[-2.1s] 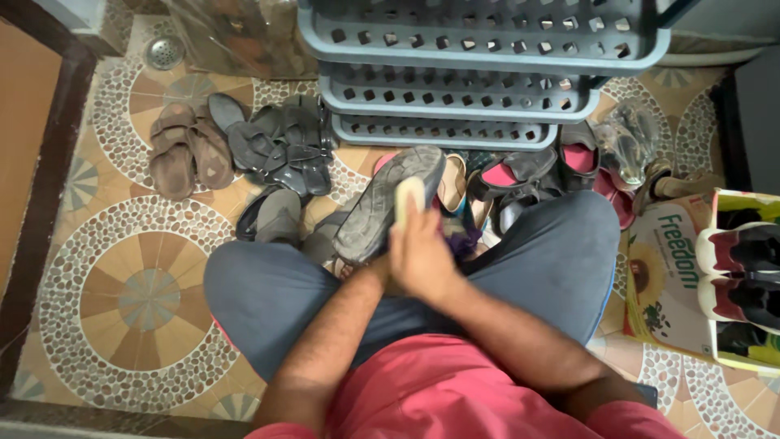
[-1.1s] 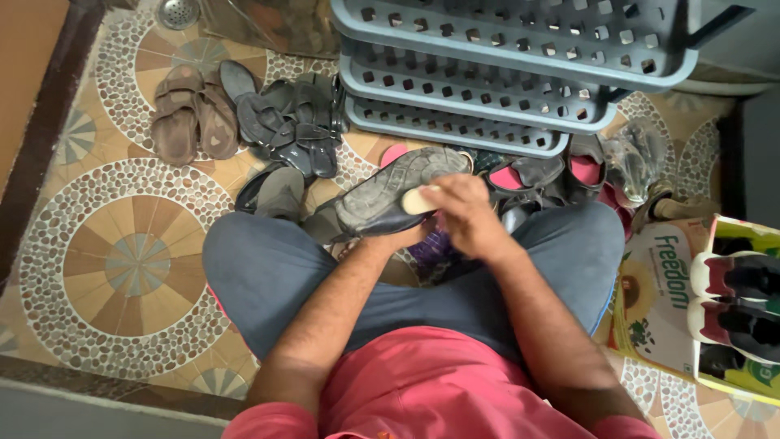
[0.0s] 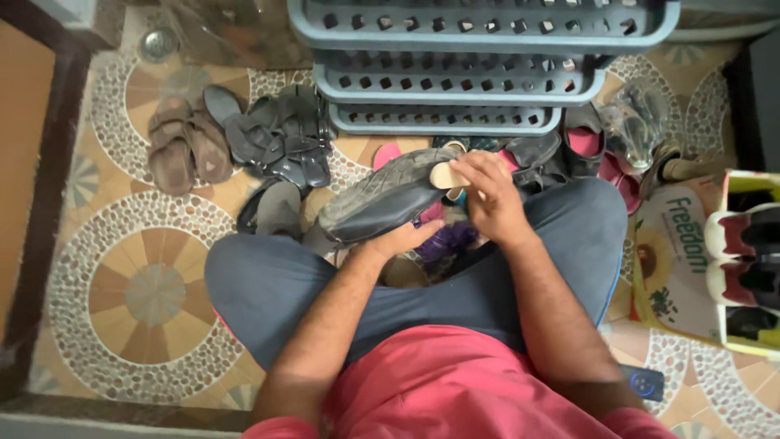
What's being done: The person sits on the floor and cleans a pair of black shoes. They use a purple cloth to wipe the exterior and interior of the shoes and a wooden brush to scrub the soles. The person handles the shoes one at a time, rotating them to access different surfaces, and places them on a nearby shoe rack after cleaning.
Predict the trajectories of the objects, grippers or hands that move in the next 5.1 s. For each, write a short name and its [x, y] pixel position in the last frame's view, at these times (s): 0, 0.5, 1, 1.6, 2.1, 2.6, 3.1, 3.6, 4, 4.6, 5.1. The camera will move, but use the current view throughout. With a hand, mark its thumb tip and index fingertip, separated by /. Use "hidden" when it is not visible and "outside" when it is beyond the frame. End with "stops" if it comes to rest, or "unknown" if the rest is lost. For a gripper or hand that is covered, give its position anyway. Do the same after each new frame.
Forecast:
black leather loafer: [384, 198] [377, 201] [376, 194] [379, 203] [403, 185] [368, 188] [357, 166] [356, 164] [343, 158] stops
wooden shoe brush: [453, 174] [446, 165] [459, 166] [465, 158] [501, 147] [396, 150] [430, 182] [440, 179] [361, 207] [410, 179] [472, 147]
left hand: [439, 224]/[433, 193] [416, 222]/[416, 210] [423, 221]/[425, 194] [430, 215]/[444, 182] [364, 171]/[398, 158] [346, 161]/[374, 143] [329, 161]/[356, 137] [317, 153]/[351, 131] [348, 156]/[382, 136] unknown
right hand: [470, 190]/[452, 163] [461, 185]/[451, 158] [464, 186]/[471, 154] [470, 171]/[472, 145] [500, 157]/[511, 122] [397, 191]/[398, 146] [424, 201]/[437, 186] [444, 202]/[449, 186] [403, 229]/[386, 217] [422, 200]/[424, 188] [457, 162]/[479, 144]

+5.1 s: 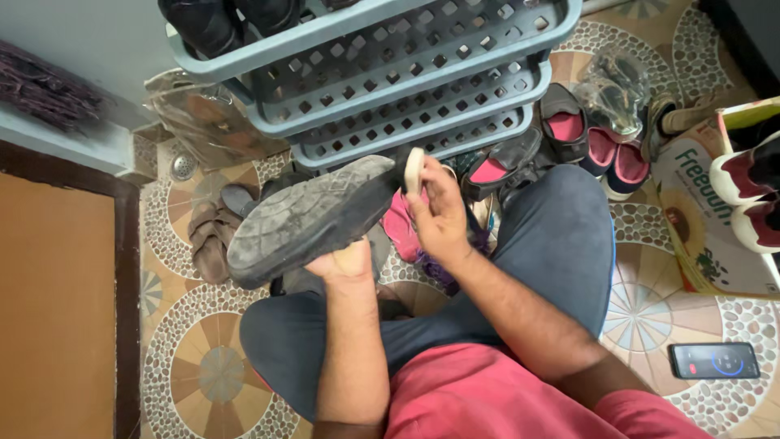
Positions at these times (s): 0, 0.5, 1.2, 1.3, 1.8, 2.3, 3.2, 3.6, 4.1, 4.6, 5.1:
black leather loafer: [317, 219] [309, 221] [348, 230] [342, 239] [339, 270] [378, 300] [375, 196] [365, 182] [384, 200] [387, 173] [368, 174]
wooden shoe brush: [413, 178] [404, 190] [417, 205] [418, 186] [396, 161] [386, 218] [394, 186] [385, 182] [446, 178] [393, 199] [387, 226]
left hand: [281, 223]/[300, 186] [285, 229]/[303, 188] [319, 221]/[345, 190] [317, 226]/[342, 196] [312, 258]/[336, 227] [379, 268]/[402, 247] [424, 240]/[417, 242] [400, 219]/[399, 220] [348, 183]/[371, 180] [319, 196]/[380, 165] [304, 216]/[362, 166]
right hand: [405, 195]/[417, 174] [412, 208]/[415, 183] [419, 209]/[421, 174] [419, 187]/[419, 151] [424, 189]/[401, 155] [406, 226]/[375, 209] [402, 207]/[386, 179] [394, 207]/[374, 181] [444, 197]/[454, 166] [405, 225]/[391, 202] [396, 249]/[381, 225]

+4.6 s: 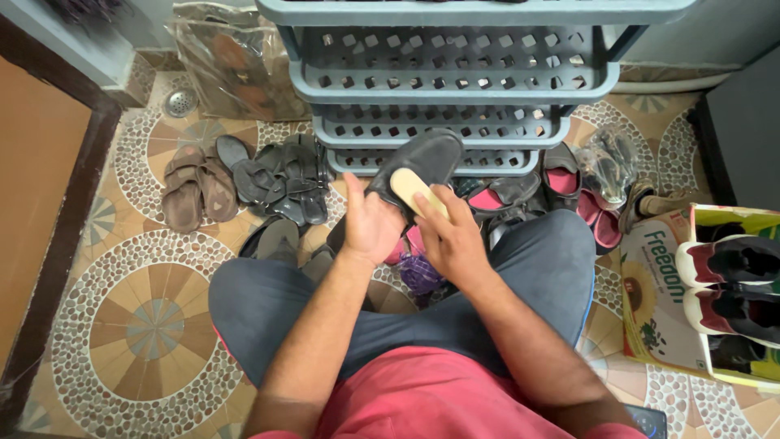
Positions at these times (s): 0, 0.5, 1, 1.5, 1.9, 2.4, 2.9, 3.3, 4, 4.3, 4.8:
black leather loafer: [414, 171] [398, 165] [384, 152] [405, 194] [405, 173] [369, 200] [379, 178] [359, 168] [368, 215] [385, 223] [385, 220]
wooden shoe brush: [417, 195] [407, 218] [413, 208] [448, 138] [431, 232] [439, 160] [417, 229] [453, 211] [454, 229] [452, 232] [432, 226]
left hand: [344, 173]/[409, 162] [325, 187]/[392, 157] [310, 177]/[373, 142] [354, 189]/[397, 172] [357, 178]/[394, 158] [362, 208]/[394, 185] [303, 187]/[376, 154] [332, 170]/[341, 149] [337, 218]/[359, 203] [362, 219]/[378, 219] [389, 234]/[387, 242]
right hand: [419, 223]/[417, 196] [408, 242]/[404, 214] [414, 233]/[415, 206] [444, 172]/[459, 136] [425, 249]/[434, 231] [451, 198]/[438, 160] [420, 254]/[419, 225] [457, 233]/[468, 203] [435, 240]/[442, 234] [435, 240]/[442, 235] [414, 236]/[424, 233]

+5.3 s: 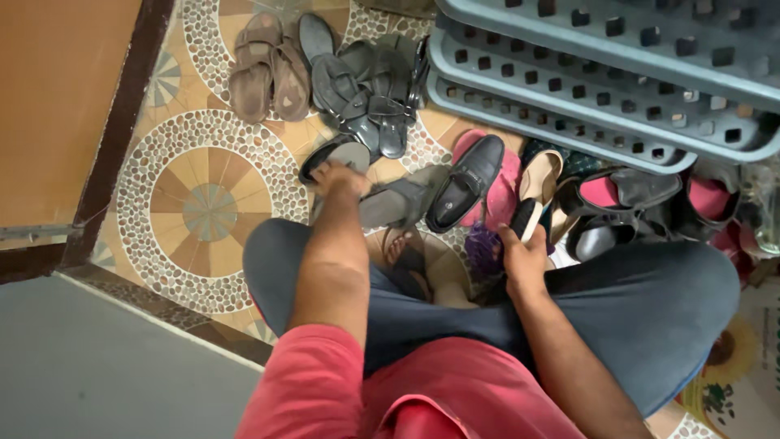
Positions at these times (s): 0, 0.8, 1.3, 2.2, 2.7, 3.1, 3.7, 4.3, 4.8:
black leather loafer: [317, 160] [320, 149] [312, 79] [544, 233] [584, 307] [582, 350] [582, 336] [553, 273] [538, 259]
wooden shoe brush: [528, 221] [527, 213] [526, 213] [585, 262] [685, 201] [714, 211] [676, 244] [637, 284] [616, 275]
grey flip-flop: [346, 161] [357, 180] stops
left hand: [367, 174]/[329, 158] [347, 143]/[336, 150] [303, 99]/[317, 95] [459, 161]/[520, 108] [486, 228]/[565, 188] [566, 292]/[590, 222] [584, 282]/[606, 224] [570, 242]/[579, 208] [553, 234]/[553, 217]
right hand: [502, 225]/[514, 224] [505, 217]/[516, 218] [504, 216]/[513, 213] [567, 272]/[619, 253] [630, 218]/[672, 205] [665, 240]/[709, 221] [649, 264]/[677, 260] [636, 293]/[633, 291] [629, 297]/[619, 283]

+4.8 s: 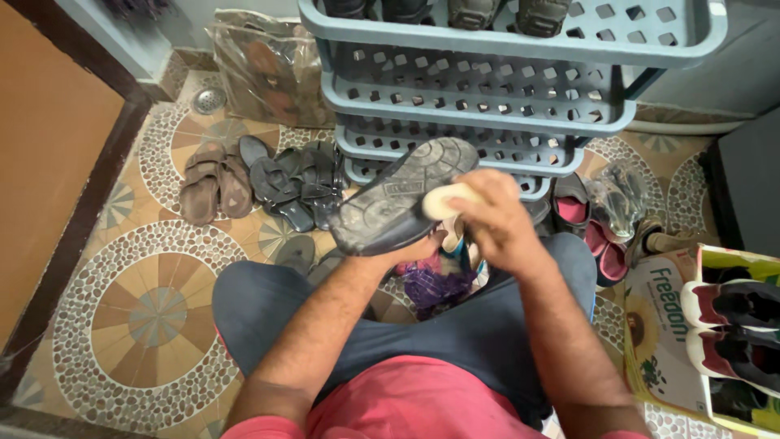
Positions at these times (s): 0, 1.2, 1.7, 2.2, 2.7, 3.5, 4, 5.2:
black leather loafer: [400, 198] [416, 201] [410, 211] [404, 212] [407, 210] [411, 222] [425, 216] [440, 229]
wooden shoe brush: [451, 201] [448, 225] [476, 205] [429, 236] [408, 249] [469, 261] [465, 242] [486, 232]
left hand: [434, 221]/[430, 208] [466, 236]/[468, 203] [460, 253]/[462, 206] [443, 265]/[455, 224] [410, 270]/[428, 223] [322, 223]/[403, 192] [321, 202]/[419, 178] [423, 271]/[438, 257]
right hand: [470, 220]/[448, 198] [462, 243]/[445, 226] [484, 223]/[479, 213] [451, 258]/[433, 243] [438, 277]/[420, 256] [483, 274]/[482, 266] [458, 252]/[462, 225] [463, 237]/[493, 213]

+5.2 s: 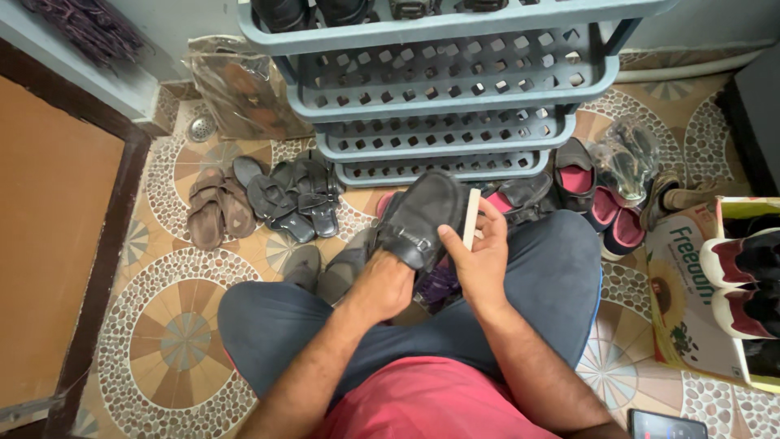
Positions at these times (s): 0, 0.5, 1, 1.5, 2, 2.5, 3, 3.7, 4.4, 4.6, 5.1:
black leather loafer: [423, 223] [410, 217] [394, 232] [391, 249] [388, 218] [369, 187] [381, 198] [396, 208] [402, 214] [403, 216] [411, 210]
wooden shoe brush: [469, 219] [430, 249] [410, 266] [411, 161] [395, 245] [394, 202] [418, 200] [420, 184] [400, 215] [422, 186] [427, 247]
left hand: [412, 268]/[425, 252] [411, 261]/[420, 234] [406, 257]/[405, 238] [399, 253]/[399, 226] [384, 223]/[395, 213] [374, 185]/[385, 188] [414, 224]/[393, 197] [426, 248]/[417, 228] [415, 258]/[412, 259] [412, 252]/[414, 242] [421, 250]/[421, 235]
right hand: [446, 228]/[474, 199] [419, 259]/[435, 233] [399, 281]/[406, 250] [411, 181]/[409, 146] [400, 273]/[388, 249] [397, 229]/[397, 191] [421, 225]/[419, 189] [414, 214]/[413, 178] [414, 241]/[397, 221] [419, 220]/[404, 190] [437, 275]/[415, 248]

